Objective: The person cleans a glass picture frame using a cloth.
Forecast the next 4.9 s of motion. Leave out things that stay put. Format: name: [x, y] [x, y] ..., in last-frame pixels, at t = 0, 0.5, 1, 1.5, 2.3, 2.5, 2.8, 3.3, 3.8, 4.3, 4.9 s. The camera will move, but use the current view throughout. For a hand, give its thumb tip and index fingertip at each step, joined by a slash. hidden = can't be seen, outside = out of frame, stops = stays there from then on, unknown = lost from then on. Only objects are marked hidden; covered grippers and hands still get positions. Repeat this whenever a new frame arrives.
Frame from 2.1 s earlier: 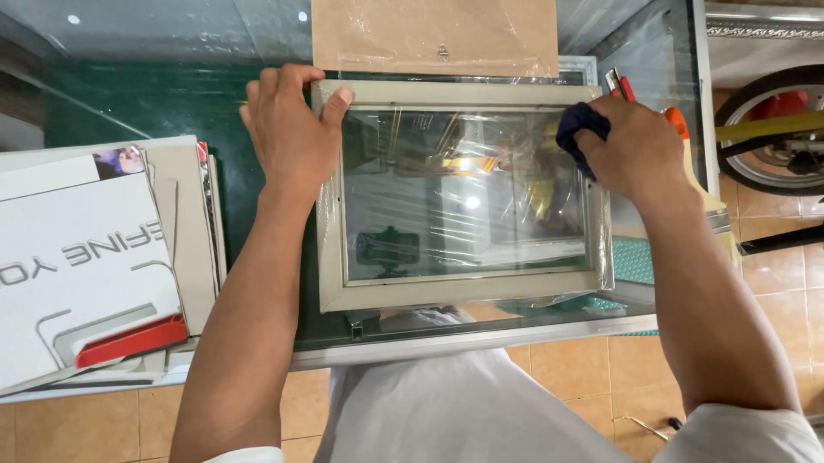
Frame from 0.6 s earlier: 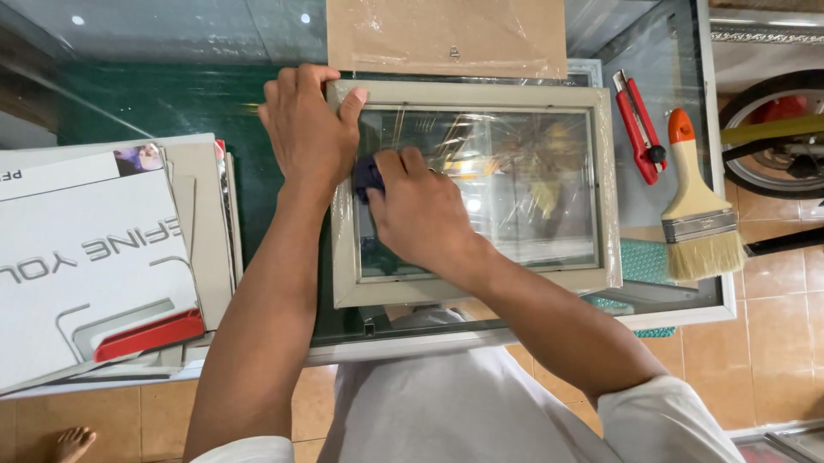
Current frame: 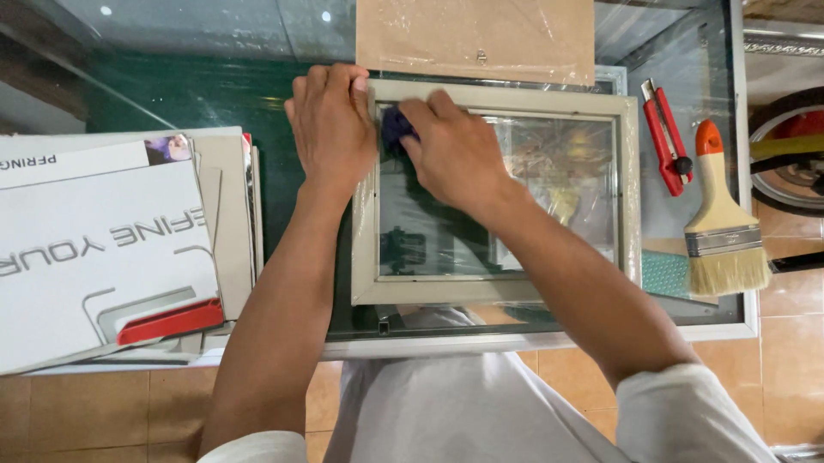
dark navy cloth: [397, 126] [400, 259] [513, 137] [599, 209] [408, 239] [600, 205] [425, 184] [569, 156] [394, 189] [410, 132] [611, 171]
left hand: [364, 81]/[361, 76] [364, 83]/[360, 77] [392, 98]/[367, 78] [389, 95]/[364, 76] [389, 94]/[362, 74] [390, 95]/[363, 76] [388, 93]/[361, 74] [390, 94]/[363, 76] [362, 84]/[358, 76] [388, 94]/[363, 76] [393, 98]/[361, 73]
right hand: [410, 147]/[413, 110] [412, 273]/[389, 248] [527, 145]/[517, 119] [604, 218]/[598, 200] [422, 256]/[412, 227] [583, 204]/[601, 177] [422, 204]/[437, 180] [572, 164]/[592, 142] [406, 215]/[388, 191] [423, 146]/[410, 121] [610, 167]/[613, 153]

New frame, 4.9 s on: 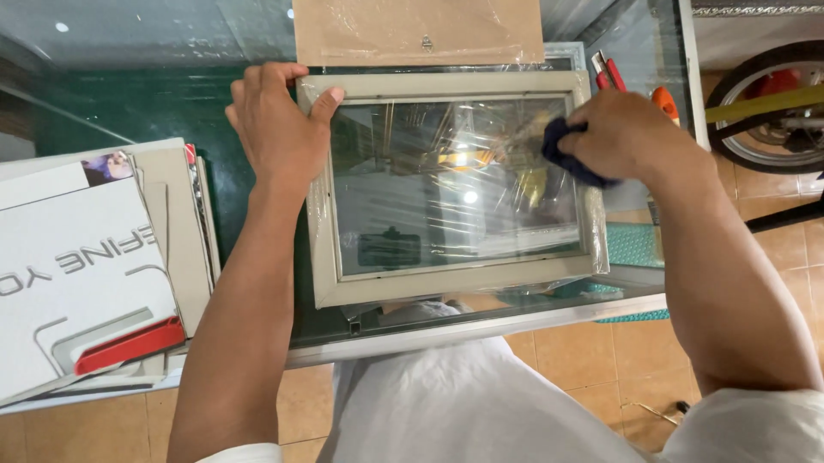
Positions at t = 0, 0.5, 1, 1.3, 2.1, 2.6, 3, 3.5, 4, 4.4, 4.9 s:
dark navy cloth: [568, 148] [559, 243] [391, 218] [549, 159] [446, 121] [364, 233] [351, 118] [365, 228] [465, 117] [491, 113] [500, 154]
left hand: [338, 95]/[302, 73] [339, 96]/[302, 73] [340, 97]/[302, 74] [342, 96]/[306, 76] [338, 93]/[303, 75] [308, 83]/[303, 76] [304, 76]/[302, 74] [317, 83]/[305, 77] [334, 89]/[304, 78] stops
right hand: [565, 144]/[568, 130] [555, 248]/[550, 230] [395, 232]/[393, 198] [539, 165]/[554, 141] [452, 137]/[467, 102] [393, 237]/[359, 239] [339, 163]/[348, 124] [396, 247]/[371, 244] [460, 138]/[462, 119] [484, 147]/[485, 117] [502, 179]/[510, 136]

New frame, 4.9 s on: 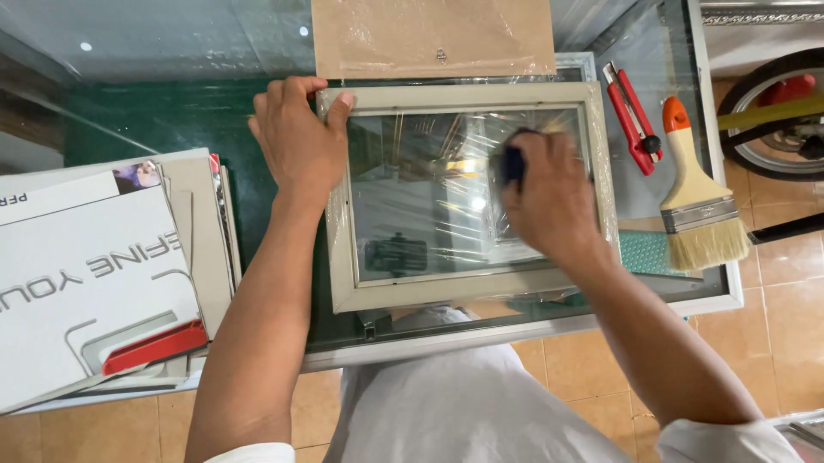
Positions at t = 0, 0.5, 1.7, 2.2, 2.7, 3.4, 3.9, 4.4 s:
dark navy cloth: [512, 162] [363, 195] [575, 117] [590, 247] [371, 238] [378, 149] [369, 137] [390, 264]
left hand: [347, 98]/[322, 87] [347, 96]/[320, 87] [347, 97]/[322, 88] [344, 95]/[320, 85] [344, 95]/[319, 87] [339, 91]/[322, 85] [324, 88]/[323, 84] [318, 87]/[314, 76]
right hand: [514, 187]/[522, 145] [369, 232]/[361, 188] [576, 129]/[580, 102] [596, 263]/[579, 228] [388, 255]/[378, 218] [380, 166]/[386, 129] [377, 152]/[374, 113] [407, 286]/[380, 262]

